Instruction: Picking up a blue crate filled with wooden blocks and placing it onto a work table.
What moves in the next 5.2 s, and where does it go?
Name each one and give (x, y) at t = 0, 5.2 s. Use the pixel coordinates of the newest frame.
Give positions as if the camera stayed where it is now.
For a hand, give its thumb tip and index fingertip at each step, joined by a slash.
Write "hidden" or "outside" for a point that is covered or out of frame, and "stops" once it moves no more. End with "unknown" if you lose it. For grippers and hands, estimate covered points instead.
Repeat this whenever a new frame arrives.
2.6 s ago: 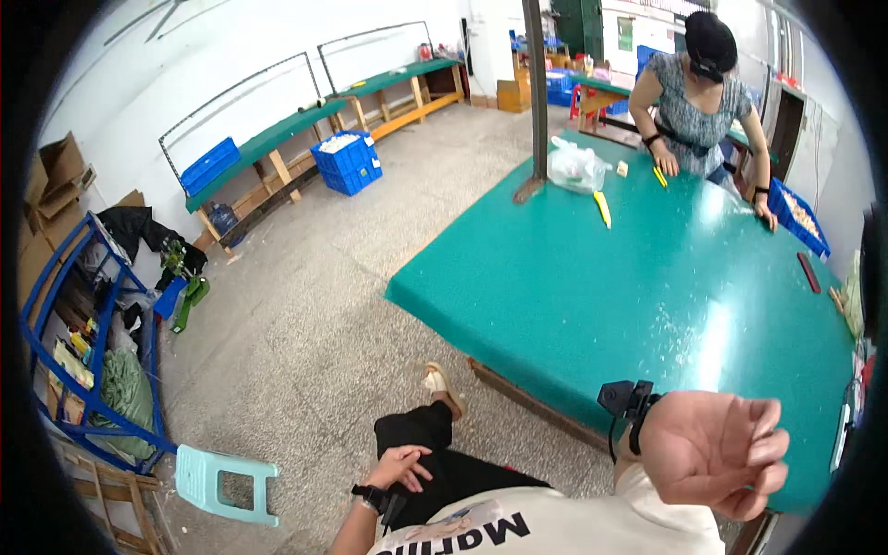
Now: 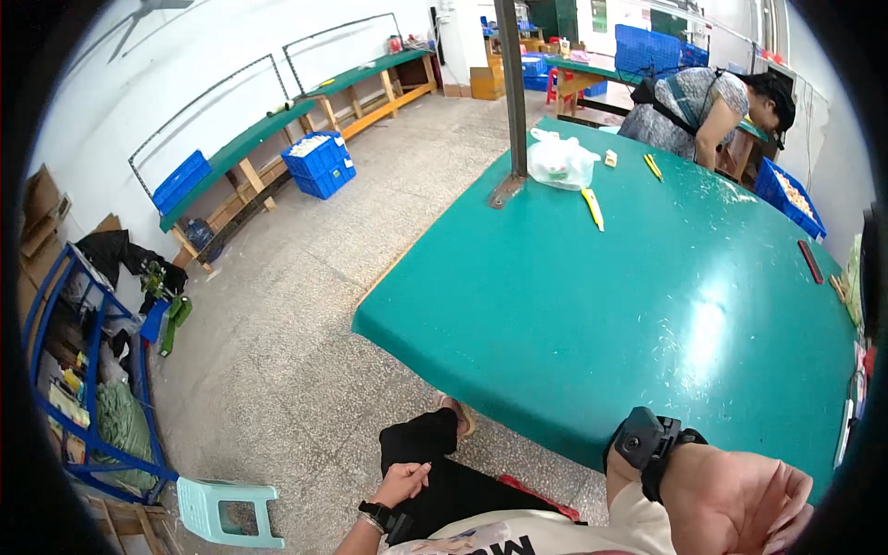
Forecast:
left hand: (429, 466)/(424, 485) (399, 401)/(422, 394)

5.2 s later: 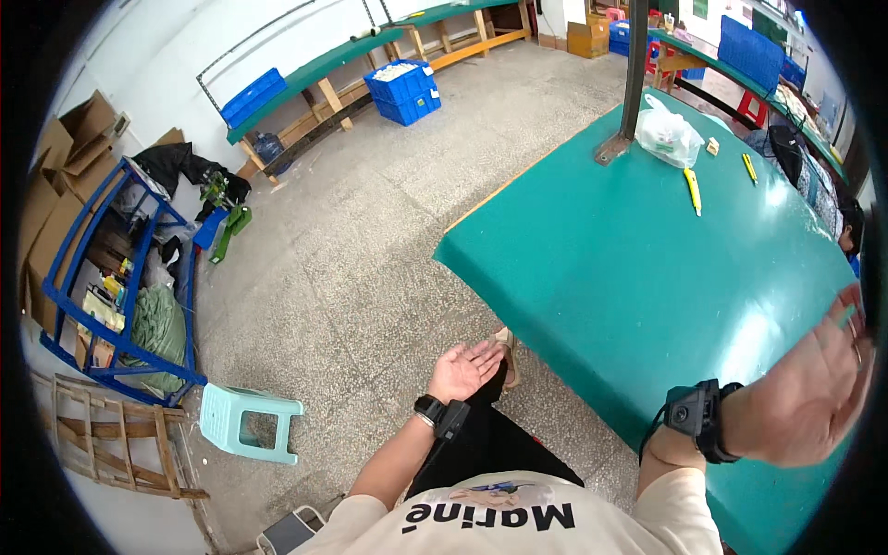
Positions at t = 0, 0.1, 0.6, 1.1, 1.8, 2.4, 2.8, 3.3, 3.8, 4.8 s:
left hand: (464, 344)/(488, 342) (445, 326)/(471, 320) (416, 322)/(438, 311) (468, 367)/(486, 361) (461, 385)/(476, 376) (488, 324)/(511, 286) (506, 335)/(524, 286) (479, 365)/(492, 321) (458, 396)/(463, 404) (461, 400)/(458, 404)

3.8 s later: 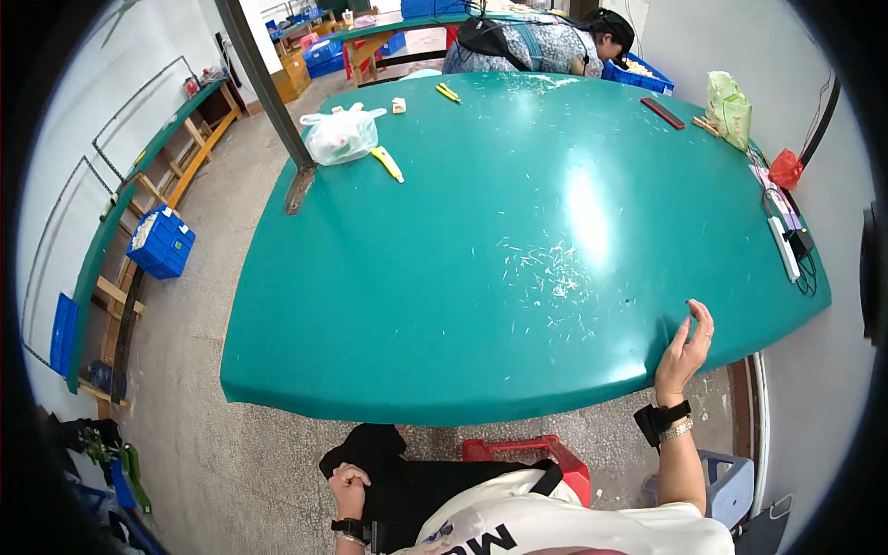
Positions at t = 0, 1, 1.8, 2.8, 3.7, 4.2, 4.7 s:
left hand: (359, 481)/(367, 484) (361, 483)/(363, 487) (366, 477)/(367, 479) (350, 489)/(352, 489) (272, 475)/(275, 481) (370, 479)/(351, 468) (368, 488)/(355, 480)
right hand: (689, 322)/(694, 305) (686, 313)/(692, 300) (697, 323)/(705, 303) (707, 321)/(714, 306) (692, 318)/(695, 300) (687, 307)/(690, 289) (696, 320)/(698, 303)

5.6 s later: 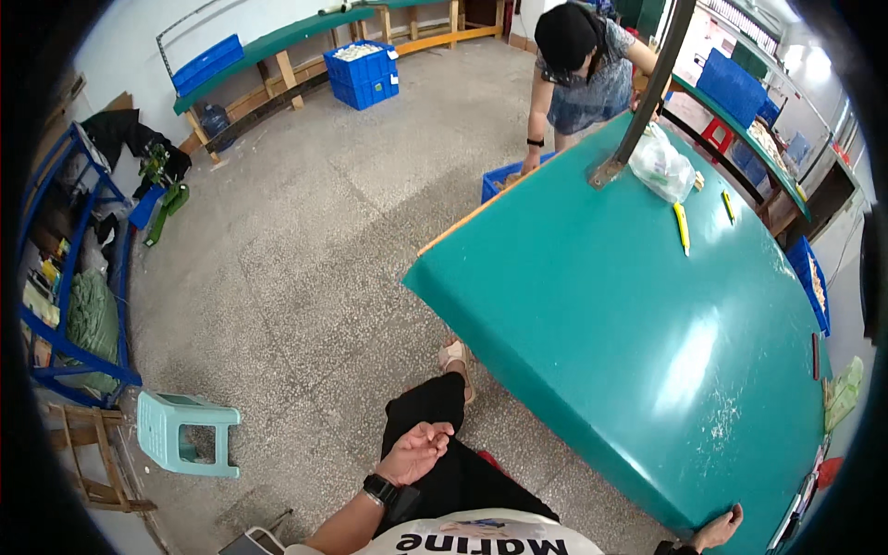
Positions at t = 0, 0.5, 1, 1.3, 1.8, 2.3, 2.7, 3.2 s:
left hand: (436, 451)/(431, 437) (438, 447)/(431, 440) (440, 437)/(440, 429) (444, 441)/(444, 429) (403, 436)/(396, 419) (383, 436)/(387, 422) (383, 440)/(390, 424) (397, 442)/(406, 427)
right hand: (733, 514)/(739, 507) (739, 518)/(741, 513) (737, 507)/(741, 499) (735, 503)/(741, 492) (528, 425)/(517, 412) (413, 435)/(405, 427) (413, 438)/(406, 432) (427, 446)/(420, 445)

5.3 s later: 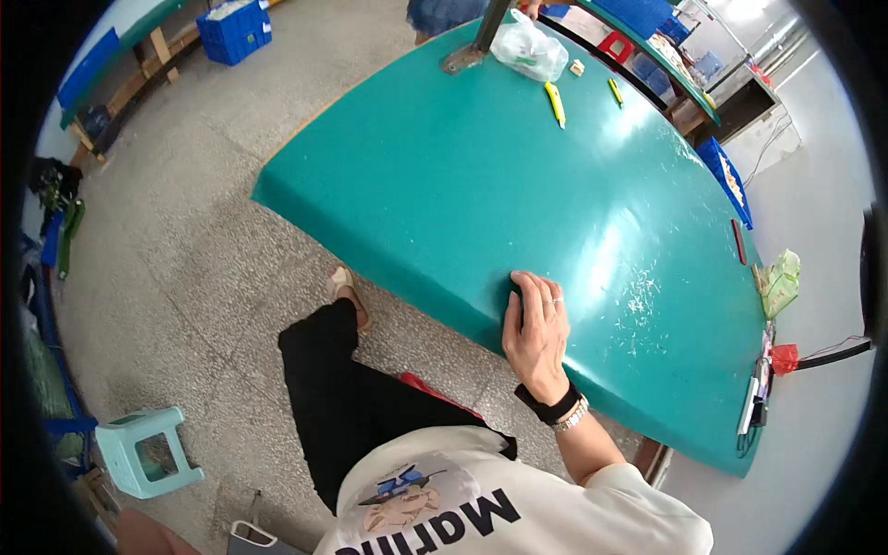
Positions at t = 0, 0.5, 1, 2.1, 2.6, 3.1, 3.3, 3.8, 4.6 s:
right hand: (522, 298)/(523, 278) (523, 303)/(525, 278) (524, 301)/(530, 274) (535, 357)/(560, 330) (309, 96)/(314, 96) (388, 160)/(382, 163) (403, 167)/(397, 170) (397, 171)/(393, 176) (389, 161)/(385, 162)

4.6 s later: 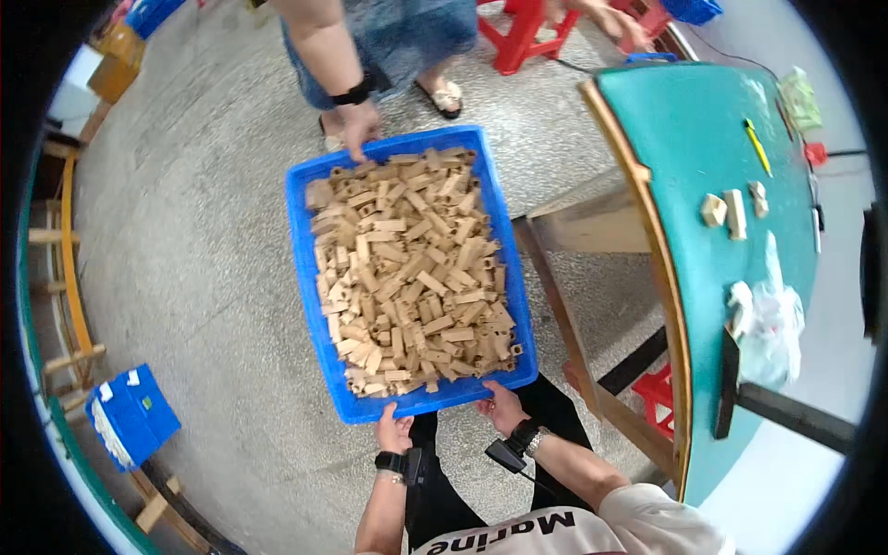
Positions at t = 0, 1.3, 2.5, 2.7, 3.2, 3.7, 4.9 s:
blue crate of wooden blocks: (412, 273) (504, 256) (475, 160) (486, 165) (499, 144) (549, 122) (564, 103)
left hand: (393, 403)/(393, 405) (412, 379)/(416, 376) (338, 231)/(345, 231) (344, 229)/(353, 228) (362, 176)/(371, 178) (423, 109)/(439, 118) (453, 162)/(461, 179)
right hand: (489, 382)/(487, 387) (549, 351)/(538, 357) (460, 287)/(446, 289) (467, 285)/(454, 287) (481, 266)/(469, 263) (513, 236)/(509, 232) (473, 225)/(475, 220)

